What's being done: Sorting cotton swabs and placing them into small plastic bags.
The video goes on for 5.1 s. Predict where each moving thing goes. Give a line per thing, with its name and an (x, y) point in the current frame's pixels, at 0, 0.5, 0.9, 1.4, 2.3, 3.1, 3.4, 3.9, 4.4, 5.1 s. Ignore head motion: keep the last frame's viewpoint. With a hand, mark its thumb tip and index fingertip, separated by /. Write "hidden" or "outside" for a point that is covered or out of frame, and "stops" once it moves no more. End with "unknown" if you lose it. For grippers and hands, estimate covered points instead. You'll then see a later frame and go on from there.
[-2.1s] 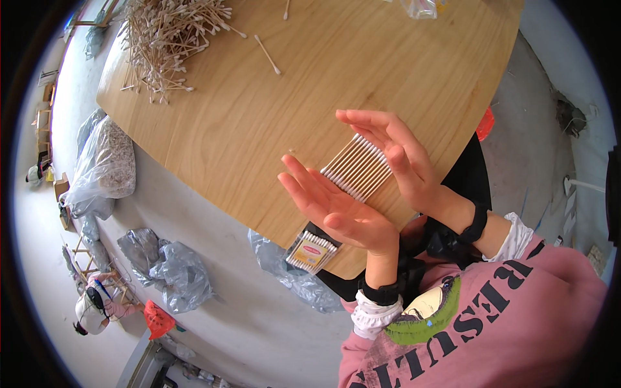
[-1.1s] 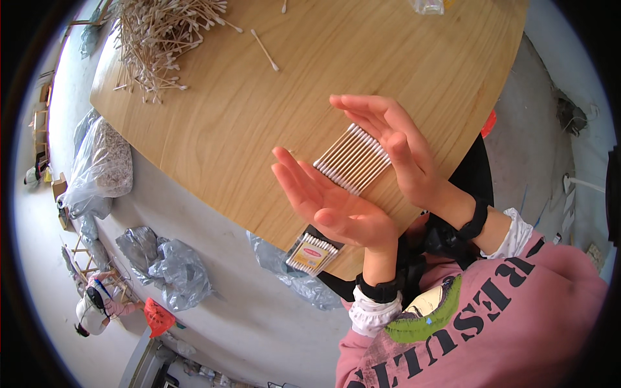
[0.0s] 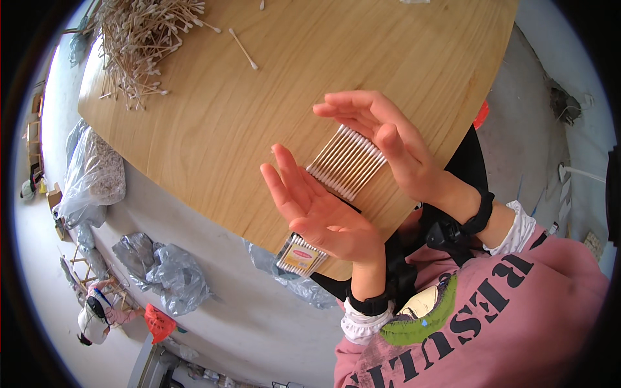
first row of cotton swabs: (346, 162) (343, 163) (338, 163) (324, 156) (323, 145) (318, 163) stops
single cotton swab: (244, 48) (244, 48) (244, 48) (244, 48) (244, 48) (244, 48) (244, 48) (247, 82) (281, 147) (281, 147)
single cotton swab: (262, 4) (262, 4) (262, 4) (262, 4) (262, 4) (262, 4) (270, 6) (229, 91) (212, 241) hidden
left hand: (279, 229)/(265, 163) (293, 229)/(267, 169) (286, 227)/(261, 167) (263, 214)/(245, 154) (276, 169)/(252, 140) unknown

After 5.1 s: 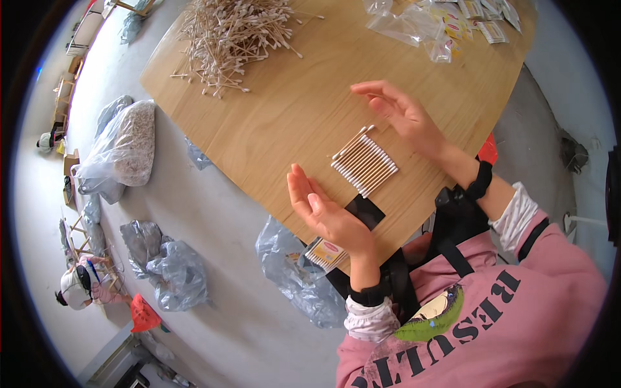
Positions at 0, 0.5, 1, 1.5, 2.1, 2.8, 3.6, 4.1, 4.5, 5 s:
first row of cotton swabs: (365, 166) (369, 164) (375, 167) (378, 167) (375, 171) (378, 169) stops
single cotton swab: hidden hidden hidden (362, 147) (484, 128) hidden hidden hidden hidden hidden
right hand: (364, 121)/(351, 111) (394, 110)/(352, 109) (386, 133)/(375, 122) (375, 145)/(378, 141) (503, 133)/(502, 128) (407, 169)/(405, 165) (417, 168)/(417, 173) (412, 171)/(414, 175) (411, 167)/(410, 171) (403, 159)/(407, 164)

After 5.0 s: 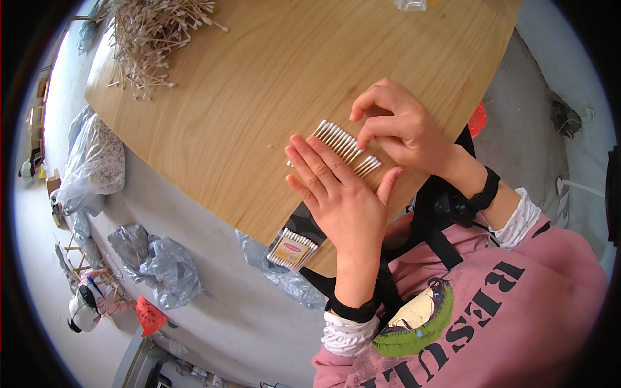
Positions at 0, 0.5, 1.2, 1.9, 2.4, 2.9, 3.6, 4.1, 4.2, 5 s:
first row of cotton swabs: (342, 150) (343, 151) (345, 154) (351, 156) (355, 161) (344, 177) (341, 184) (338, 194) (337, 196) (323, 204)
small plastic bag with yellow label: (292, 250) (292, 250) (292, 250) (292, 250) (292, 250) (292, 250) (292, 250) (292, 250) (292, 250) (301, 232)
second batch of cotton swabs: hidden hidden hidden (320, 136) (298, 140) (306, 102) stops
right hand: (370, 137)/(374, 144) (367, 132)/(368, 137) (364, 132)/(359, 136) (358, 126)/(353, 128) (324, 126)/(328, 122) (380, 152)/(360, 106) (321, 156)/(290, 124) (309, 176)/(279, 149) (311, 172)/(281, 146) (297, 186)/(261, 169)

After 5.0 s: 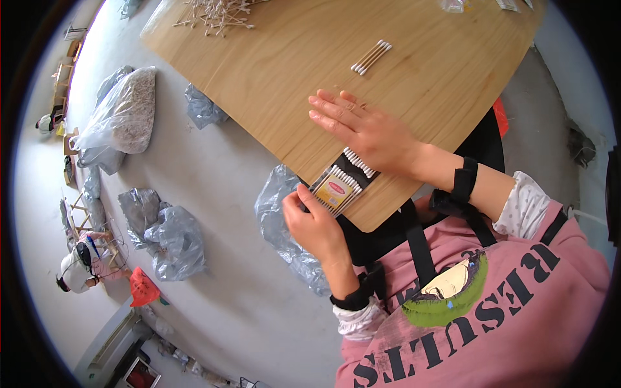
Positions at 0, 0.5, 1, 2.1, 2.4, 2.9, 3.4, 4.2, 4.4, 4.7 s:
first row of cotton swabs: (363, 159) (353, 170) (345, 183) (332, 192) hidden hidden hidden hidden hidden hidden
second batch of cotton swabs: (371, 57) (371, 57) (371, 57) (371, 57) (369, 79) (379, 84) (394, 112) (385, 104) (386, 102) (387, 98)
small handful of cotton swabs: hidden hidden hidden hidden hidden outside (374, 55) (409, 72) (377, 73) (388, 90)
left hand: (297, 187)/(304, 195) (296, 179)/(316, 172) (297, 178)/(318, 173) (287, 198)/(302, 202) (375, 113)/(356, 86) (384, 97)/(381, 91) (389, 125)/(384, 116) (377, 120)/(377, 105) (382, 120)/(377, 97) (381, 120)/(372, 92)
right hand: (343, 135)/(315, 113) (332, 147)/(305, 126) (326, 157)/(296, 138) (358, 115)/(331, 79) (379, 63)/(363, 51) (315, 2)/outside (390, 56)/(384, 44) (425, 69)/(426, 65) (402, 66)/(400, 63) (334, 26)/(337, 13)

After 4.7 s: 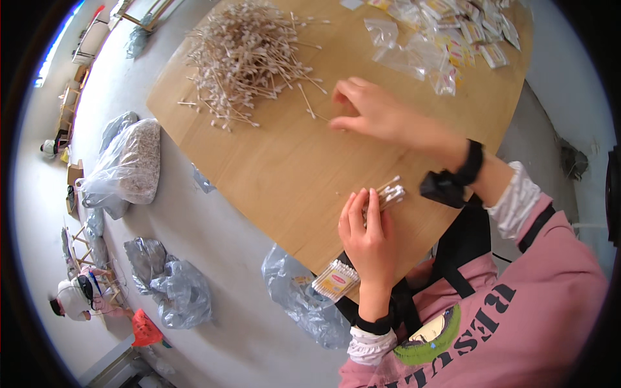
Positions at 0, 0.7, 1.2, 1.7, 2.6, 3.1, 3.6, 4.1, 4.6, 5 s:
second batch of cotton swabs: (386, 197) (381, 197) (393, 202) (393, 201) (390, 203) (386, 195) (396, 208) (396, 208) (399, 206) (390, 208)
left hand: (380, 213)/(372, 191) (387, 213)/(363, 189) (409, 215)/(367, 191) (427, 215)/(370, 188) (431, 225)/(376, 196) (428, 212)/(366, 181) (363, 260)/(322, 230) (349, 245)/(326, 203) (346, 243)/(328, 198) (370, 273)/(338, 237)
right hand: (338, 122)/(341, 106) (385, 185)/(380, 179) (415, 152)/(413, 149) (422, 160)/(418, 156) (417, 170)/(414, 168) (418, 169)/(414, 166) (424, 172)/(403, 152) (422, 172)/(386, 154) (436, 181)/(396, 156) (403, 244)/(395, 196)

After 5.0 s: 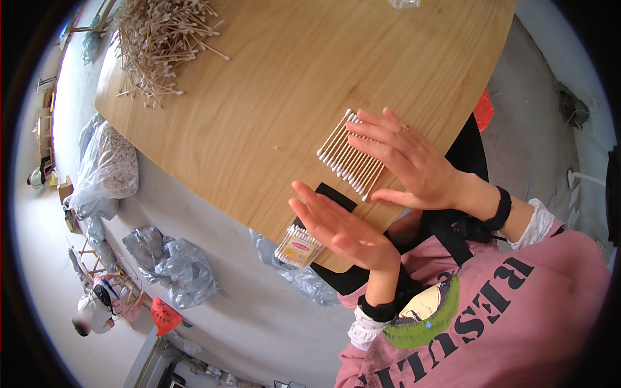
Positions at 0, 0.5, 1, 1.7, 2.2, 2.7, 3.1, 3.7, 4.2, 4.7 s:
second batch of cotton swabs: (353, 155) (351, 146) (354, 149) (352, 143) (350, 142) (348, 141) (352, 146) (351, 139) (348, 146) (355, 148)
single cotton swab: hidden hidden hidden hidden hidden (357, 154) (487, 109) hidden hidden hidden
left hand: (325, 245)/(289, 200) (311, 212)/(279, 165) (290, 200)/(268, 148) (443, 191)/(379, 153) unknown
right hand: (378, 197)/(352, 140) (405, 131)/(360, 87) (391, 99)/(346, 74) (378, 142)/(377, 133) (373, 133)/(372, 127) (382, 143)/(380, 132) (503, 112)/(504, 106) (407, 129)/(411, 122) (401, 112)/(354, 77) (396, 118)/(346, 85)

